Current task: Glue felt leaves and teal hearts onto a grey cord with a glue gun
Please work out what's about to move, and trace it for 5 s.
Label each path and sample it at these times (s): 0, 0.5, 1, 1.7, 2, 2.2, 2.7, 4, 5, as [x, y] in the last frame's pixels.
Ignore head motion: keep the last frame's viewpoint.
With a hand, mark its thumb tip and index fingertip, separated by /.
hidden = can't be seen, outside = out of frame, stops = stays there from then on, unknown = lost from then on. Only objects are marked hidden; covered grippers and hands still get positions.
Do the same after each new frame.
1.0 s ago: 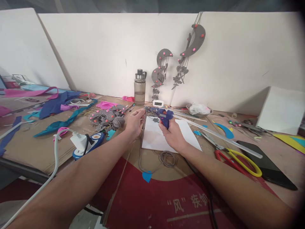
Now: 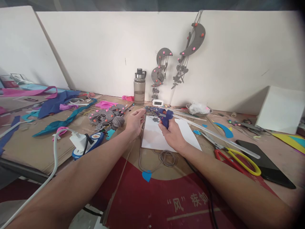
blue hot glue gun: [164, 116] [163, 116] [174, 111] [180, 122] [185, 125] stops
small grey and teal felt heart: [146, 109] [146, 110] [144, 109] [149, 110] [157, 113] [158, 114] [159, 116] [159, 121] [157, 117]
left hand: [147, 110]/[145, 112] [147, 110]/[145, 112] [145, 109]/[143, 111] [150, 111]/[149, 112] [156, 114]/[155, 113] [157, 114]/[157, 113] [158, 115]/[158, 117] [157, 122]/[159, 121] [154, 119]/[154, 120]
right hand: [160, 124]/[161, 121] [160, 124]/[161, 121] [168, 117]/[168, 117] [175, 118]/[180, 120] [157, 120]/[162, 112] [156, 120]/[161, 114] [163, 117]/[163, 118] [163, 122]/[162, 122] [161, 121]/[159, 118]

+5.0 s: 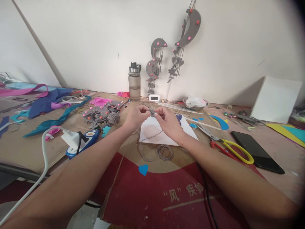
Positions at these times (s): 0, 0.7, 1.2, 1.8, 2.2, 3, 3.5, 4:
small grey and teal felt heart: [152, 111] [155, 114] [155, 115] [155, 118] [154, 118] [139, 103] [139, 102] [144, 108]
left hand: [149, 114]/[149, 114] [156, 114]/[154, 115] [152, 118]/[153, 120] [154, 118]/[156, 119] [152, 122]/[152, 123] [140, 103]/[137, 104] [139, 102]/[136, 104] [145, 107]/[142, 110]
right hand: [156, 115]/[155, 113] [159, 113]/[158, 114] [158, 115]/[156, 116] [159, 117]/[158, 118] [157, 119]/[156, 121] [154, 116]/[152, 119] [170, 114]/[178, 120] unknown

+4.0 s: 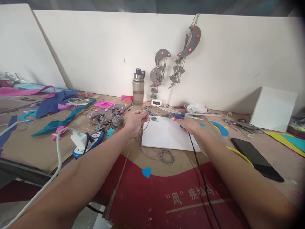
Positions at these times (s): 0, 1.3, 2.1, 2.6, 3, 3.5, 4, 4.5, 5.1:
blue hot glue gun: hidden [164, 110] [164, 110] [176, 117] [178, 119] [182, 124] stops
small grey and teal felt heart: [148, 113] [146, 111] [145, 110] [145, 109] [154, 113] [158, 114] [158, 114] [159, 115] [162, 116]
left hand: [150, 112]/[146, 114] [147, 110]/[145, 113] [146, 110]/[144, 112] [145, 109]/[144, 111] [153, 114]/[153, 114] [156, 115]/[156, 115] [157, 116]/[156, 117] [160, 116]/[156, 119] [156, 116]/[157, 115]

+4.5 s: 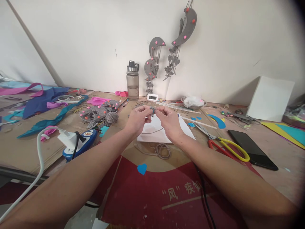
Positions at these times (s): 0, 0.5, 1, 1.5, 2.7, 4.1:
small grey and teal felt heart: [153, 110] [156, 110] [154, 114] [150, 122] [153, 121] [153, 123]
left hand: [155, 111]/[150, 114] [151, 111]/[152, 110] [146, 110]/[145, 112] [142, 111]/[138, 116] [152, 120]/[152, 121] [149, 121]/[150, 122]
right hand: [156, 110]/[155, 112] [159, 111]/[161, 114] [157, 115]/[158, 117] [153, 122]/[153, 124] stops

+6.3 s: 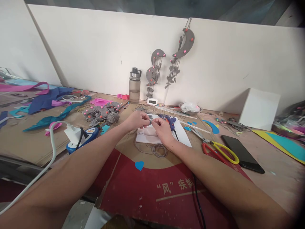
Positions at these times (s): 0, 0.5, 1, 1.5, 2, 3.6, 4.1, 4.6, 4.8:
blue hot glue gun: [171, 122] [171, 122] [171, 122] [171, 122] [171, 122] [169, 107] [160, 107] [157, 110] [157, 110]
small grey and teal felt heart: [150, 121] [149, 123] [149, 123] [150, 118] [147, 113] [145, 114] [140, 109] stops
left hand: [149, 124]/[149, 124] [145, 117]/[146, 119] [150, 120]/[149, 123] [148, 121]/[149, 122] [147, 112]/[146, 112] [147, 115]/[145, 115] [140, 109]/[140, 110] [143, 109]/[140, 111] [143, 111]/[141, 112]
right hand: [152, 122]/[152, 124] [152, 122]/[152, 125] [152, 121]/[152, 123] [153, 121]/[151, 118] [152, 121]/[150, 118] [167, 115]/[168, 112] [158, 116]/[158, 108] [156, 118]/[156, 110] [157, 119]/[156, 111]

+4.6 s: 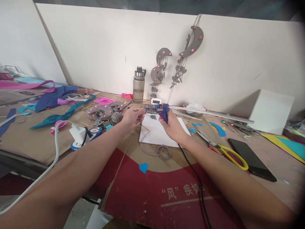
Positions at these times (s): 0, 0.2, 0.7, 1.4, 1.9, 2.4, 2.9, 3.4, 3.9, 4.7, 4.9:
blue hot glue gun: [163, 111] [162, 111] [162, 112] [161, 112] [168, 109] [176, 117] [181, 121] stops
small grey and teal felt heart: [145, 110] [145, 111] [145, 111] [145, 111] [143, 108] [147, 110] [155, 113] [158, 115] [158, 115] stops
left hand: [147, 110]/[145, 111] [147, 111]/[145, 112] [148, 111]/[145, 112] [147, 111]/[145, 112] [144, 110]/[142, 110] [149, 112]/[146, 112] [152, 115]/[153, 114] [158, 116]/[156, 116] [159, 115]/[157, 117] stops
right hand: [161, 119]/[161, 111] [161, 120]/[161, 112] [161, 121]/[161, 113] [161, 121]/[160, 114] [166, 117]/[165, 112] [175, 121]/[179, 122] [158, 115]/[160, 116] [159, 117]/[161, 119] [161, 116]/[161, 120] [161, 117]/[163, 121] [161, 117]/[163, 119]

